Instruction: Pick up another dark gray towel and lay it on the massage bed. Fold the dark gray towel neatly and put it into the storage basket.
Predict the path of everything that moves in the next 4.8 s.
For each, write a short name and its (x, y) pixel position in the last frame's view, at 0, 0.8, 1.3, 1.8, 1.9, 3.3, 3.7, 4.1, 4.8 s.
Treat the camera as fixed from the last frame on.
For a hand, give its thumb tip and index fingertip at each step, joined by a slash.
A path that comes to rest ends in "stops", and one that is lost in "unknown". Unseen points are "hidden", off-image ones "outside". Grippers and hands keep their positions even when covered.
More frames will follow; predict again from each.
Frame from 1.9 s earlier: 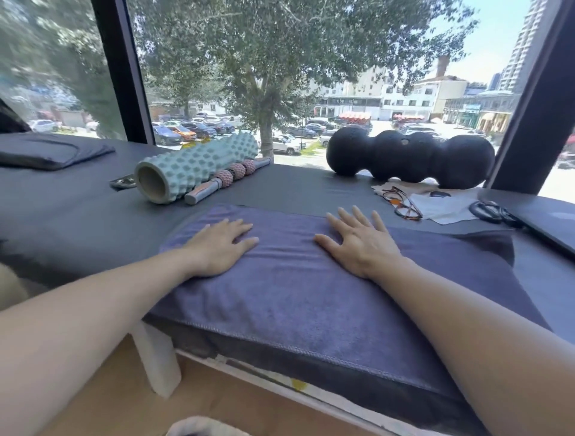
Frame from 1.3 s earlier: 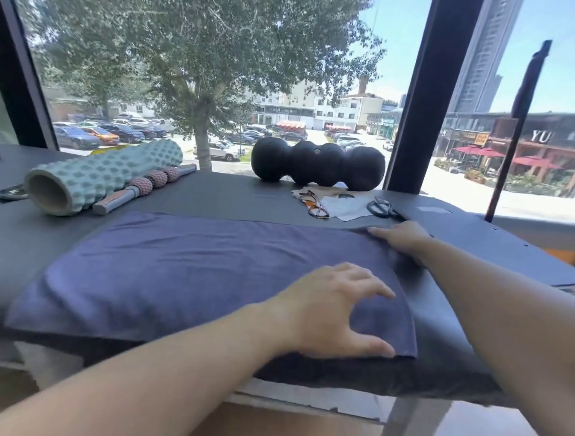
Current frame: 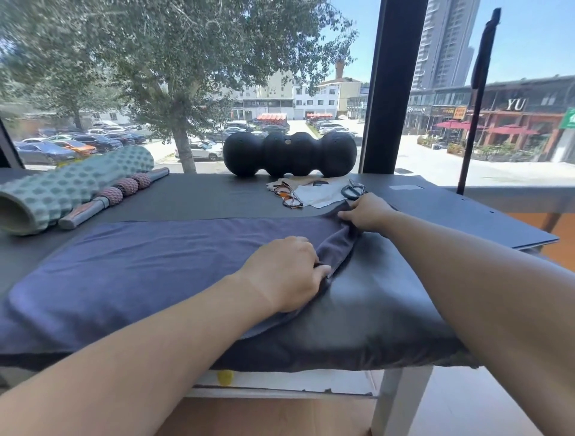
dark gray towel: (184, 274) (261, 286) (209, 293) (165, 311) (153, 311) (167, 324) (206, 334) (229, 302) (232, 286)
left hand: (330, 265)/(313, 274) (484, 291)/(479, 320) (296, 247)/(289, 294) (57, 290)/(42, 343) (37, 299)/(27, 350) (28, 319)/(21, 326) (90, 265)/(88, 268) (142, 227)/(140, 226) (139, 225)/(146, 224)
right hand: (340, 212)/(350, 219) (409, 197)/(417, 209) (305, 143)/(311, 155) (156, 176)/(161, 188) (149, 184)/(153, 195) (204, 246)/(209, 243) (269, 252)/(269, 252) (278, 210)/(281, 215) (278, 214)/(288, 224)

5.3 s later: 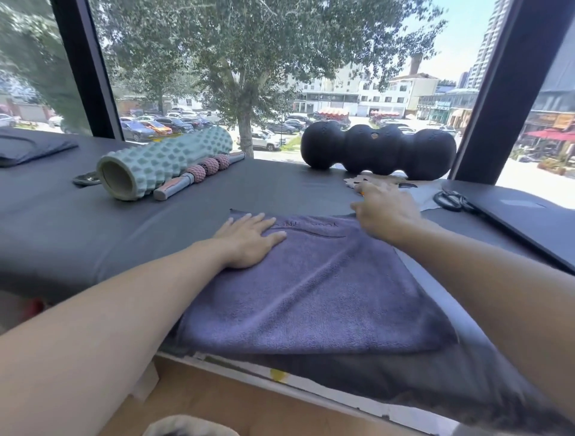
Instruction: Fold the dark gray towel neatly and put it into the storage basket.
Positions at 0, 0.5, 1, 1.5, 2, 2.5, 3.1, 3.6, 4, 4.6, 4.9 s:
dark gray towel: (314, 288) (303, 282) (303, 282) (307, 275) (326, 287) (326, 258) (314, 267) (303, 269) (316, 270) (336, 269) (325, 265)
left hand: (284, 232)/(273, 218) (247, 220)/(245, 195) (252, 257)/(251, 236) (206, 322)/(233, 296) (204, 261)/(187, 294) (212, 214)/(221, 229) (227, 235)/(223, 240) (284, 233)/(284, 221) (268, 245)/(258, 229) (294, 249)/(284, 215) (336, 282)/(309, 246)
right hand: (353, 203)/(358, 193) (326, 236)/(333, 209) (328, 263)/(332, 238) (417, 329)/(375, 298) (443, 265)/(431, 261) (421, 221)/(406, 223) (390, 241)/(392, 238) (306, 242)/(302, 222) (359, 245)/(366, 229) (376, 261)/(426, 271) (381, 246)/(410, 243)

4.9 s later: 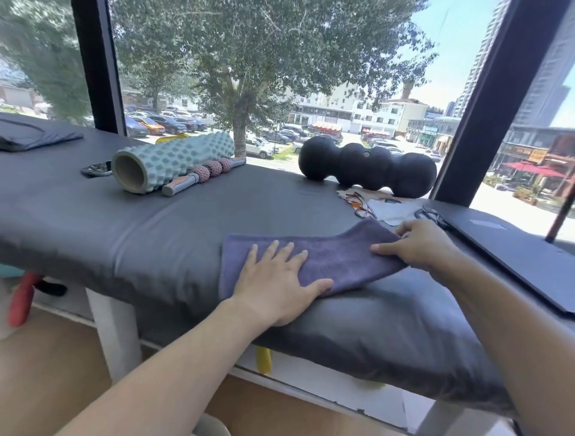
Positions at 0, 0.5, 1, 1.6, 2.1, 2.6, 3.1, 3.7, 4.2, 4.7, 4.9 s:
dark gray towel: (319, 263) (254, 268) (275, 256) (267, 267) (287, 263) (292, 266) (279, 259) (275, 270) (281, 270) (284, 270) (277, 277)
left hand: (329, 275)/(306, 245) (257, 208)/(253, 227) (233, 232)/(239, 230) (237, 223)/(249, 200) (276, 254)/(268, 233) (274, 250)/(270, 247) (237, 255)/(243, 242) (234, 229)/(244, 249) (272, 257)/(275, 235) (273, 263)/(270, 237) (275, 279)/(260, 258)
right hand: (368, 249)/(392, 248) (262, 238)/(267, 228) (230, 289)/(229, 275) (286, 239)/(278, 226) (285, 270)/(307, 279) (311, 240)/(313, 230) (305, 258)/(297, 237) (329, 270)/(290, 270) (290, 265)/(291, 240) (292, 270)/(308, 235) (294, 268)/(313, 238)

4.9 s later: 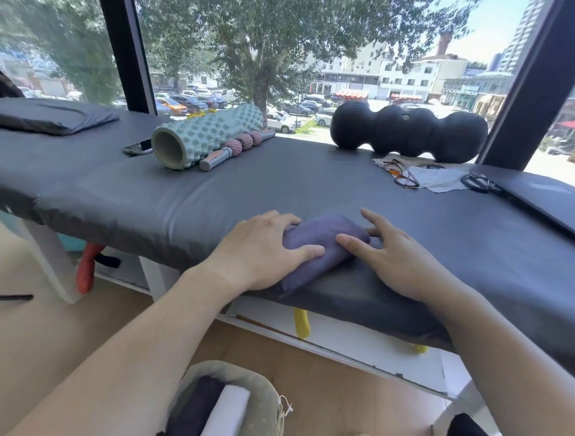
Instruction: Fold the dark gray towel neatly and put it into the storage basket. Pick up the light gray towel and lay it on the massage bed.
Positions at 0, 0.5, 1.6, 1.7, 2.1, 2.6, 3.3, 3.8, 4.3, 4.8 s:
dark gray towel: (322, 245) (275, 301) (169, 410) (194, 413) outside outside outside outside outside outside
left hand: (323, 246)/(304, 226) (296, 254)/(291, 251) (151, 389)/(154, 360) (158, 376)/(159, 351) (168, 372)/(169, 351) (168, 376)/(169, 356) (170, 376)/(172, 355) (169, 377)/(171, 357) (165, 381)/(168, 361) (159, 381)/(161, 362)
right hand: (341, 234)/(356, 205) (293, 249)/(294, 213) (220, 387)/(210, 374) (233, 392)/(221, 383) (235, 418)/(242, 410) (245, 422)/(242, 423) outside/(237, 424) outside/(247, 424) outside/(239, 418) (230, 428)/(237, 416)

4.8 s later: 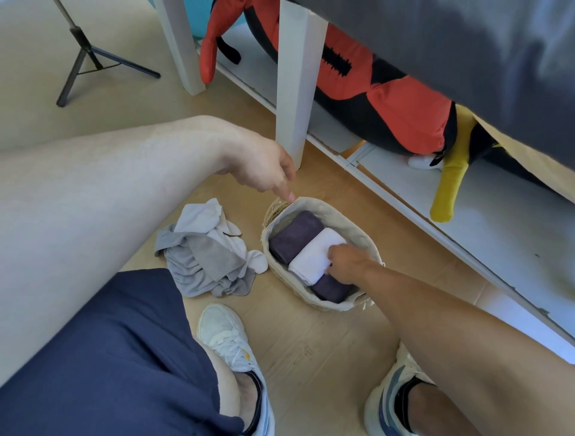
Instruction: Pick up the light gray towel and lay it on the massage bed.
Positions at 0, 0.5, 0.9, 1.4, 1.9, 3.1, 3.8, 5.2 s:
light gray towel: (207, 261) (207, 261) (192, 262) (254, 238) outside outside outside outside
left hand: (295, 197)/(294, 179) (231, 209)/(230, 199) (183, 222)/(191, 205) (246, 145)/(262, 161) unknown
right hand: (326, 265)/(333, 258) (234, 268)/(229, 250) (217, 243)/(220, 253) (257, 125)/(270, 142) outside/(538, 228) outside outside outside

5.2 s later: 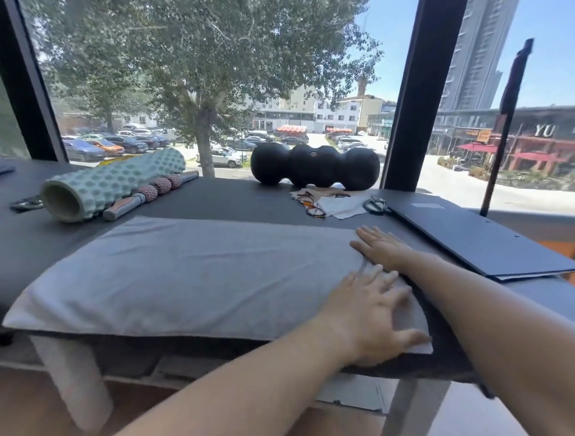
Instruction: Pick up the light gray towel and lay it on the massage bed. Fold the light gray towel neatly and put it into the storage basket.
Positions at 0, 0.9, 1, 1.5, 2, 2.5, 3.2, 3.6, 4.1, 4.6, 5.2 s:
light gray towel: (229, 279) (240, 278) (242, 280) (289, 291) (259, 277) (224, 282) (220, 295) (215, 293) (221, 299) (274, 311) (295, 323)
left hand: (424, 326)/(406, 276) (415, 321)/(416, 309) (420, 314)/(422, 309) unknown
right hand: (353, 243)/(358, 229) (371, 228)/(388, 233) (380, 228)/(394, 233) (426, 207)/(433, 208) (265, 163)/(266, 168) (208, 166)/(212, 169) (186, 217)/(195, 222) (190, 205)/(202, 213) (179, 220)/(203, 228) (290, 241)/(293, 241) (342, 252)/(346, 249)

